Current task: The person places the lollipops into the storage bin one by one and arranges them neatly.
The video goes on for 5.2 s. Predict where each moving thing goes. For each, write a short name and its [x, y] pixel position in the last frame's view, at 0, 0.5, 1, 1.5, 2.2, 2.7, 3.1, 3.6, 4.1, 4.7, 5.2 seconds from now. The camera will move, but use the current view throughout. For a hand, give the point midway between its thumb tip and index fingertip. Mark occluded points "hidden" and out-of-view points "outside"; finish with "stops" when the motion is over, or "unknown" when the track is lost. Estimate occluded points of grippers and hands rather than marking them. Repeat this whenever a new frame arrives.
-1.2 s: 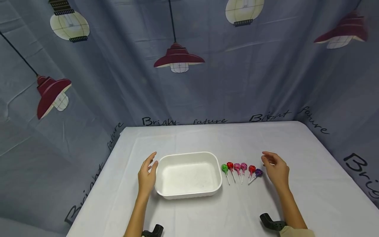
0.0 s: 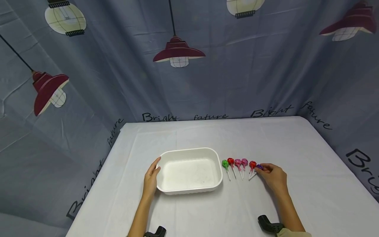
purple lollipop: [259, 168] [259, 168] [260, 168] [256, 163] [213, 147] [183, 153] [175, 157] [171, 165] [170, 168] stops
right hand: [263, 168] [264, 168] [264, 169] [259, 162] [216, 147] [187, 153] [179, 158] [175, 165] [174, 169] stops

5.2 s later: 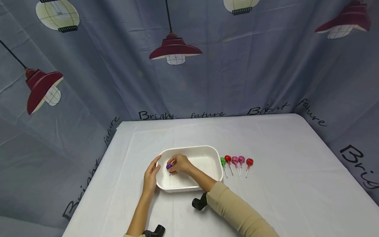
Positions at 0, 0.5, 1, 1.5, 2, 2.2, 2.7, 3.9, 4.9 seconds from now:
right hand: [173, 169] [173, 169] [173, 168] [175, 165] [177, 160] [182, 156] [214, 142] [255, 157] [255, 161]

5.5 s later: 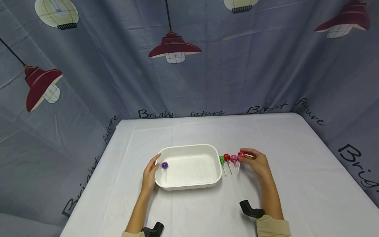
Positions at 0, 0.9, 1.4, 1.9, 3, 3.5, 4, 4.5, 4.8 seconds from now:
red lollipop: [241, 155] [209, 144] [188, 149] [179, 155] [174, 163] stops
right hand: [244, 154] [212, 143] [191, 148] [182, 155] [177, 164] stops

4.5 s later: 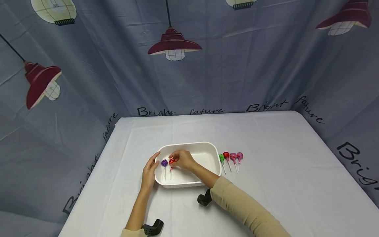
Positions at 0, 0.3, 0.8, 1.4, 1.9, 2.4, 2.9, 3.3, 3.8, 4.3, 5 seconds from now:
right hand: [175, 162] [175, 161] [179, 157] [210, 139] [241, 139] [248, 146] [246, 153] [244, 155] [244, 155] [245, 155] [244, 151]

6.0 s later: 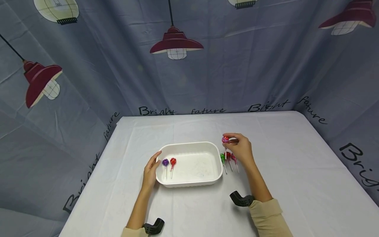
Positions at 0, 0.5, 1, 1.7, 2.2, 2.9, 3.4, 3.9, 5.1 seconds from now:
pink lollipop: [225, 140] [207, 141] [192, 146] [180, 150] [178, 159] [180, 160] stops
right hand: [228, 140] [210, 141] [194, 146] [183, 151] [180, 161] [183, 161] [183, 161] [184, 161] [184, 157]

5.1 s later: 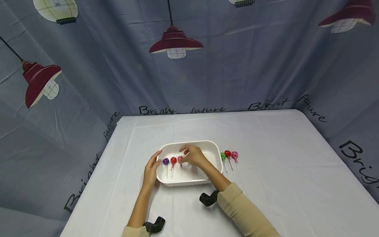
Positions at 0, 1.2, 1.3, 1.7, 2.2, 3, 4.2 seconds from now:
pink lollipop: [235, 155] [235, 155] [235, 155] [235, 155] [235, 155] [235, 151] [209, 142]
right hand: [184, 156] [239, 140] [241, 142] [241, 151] [239, 155] [240, 151] [213, 143]

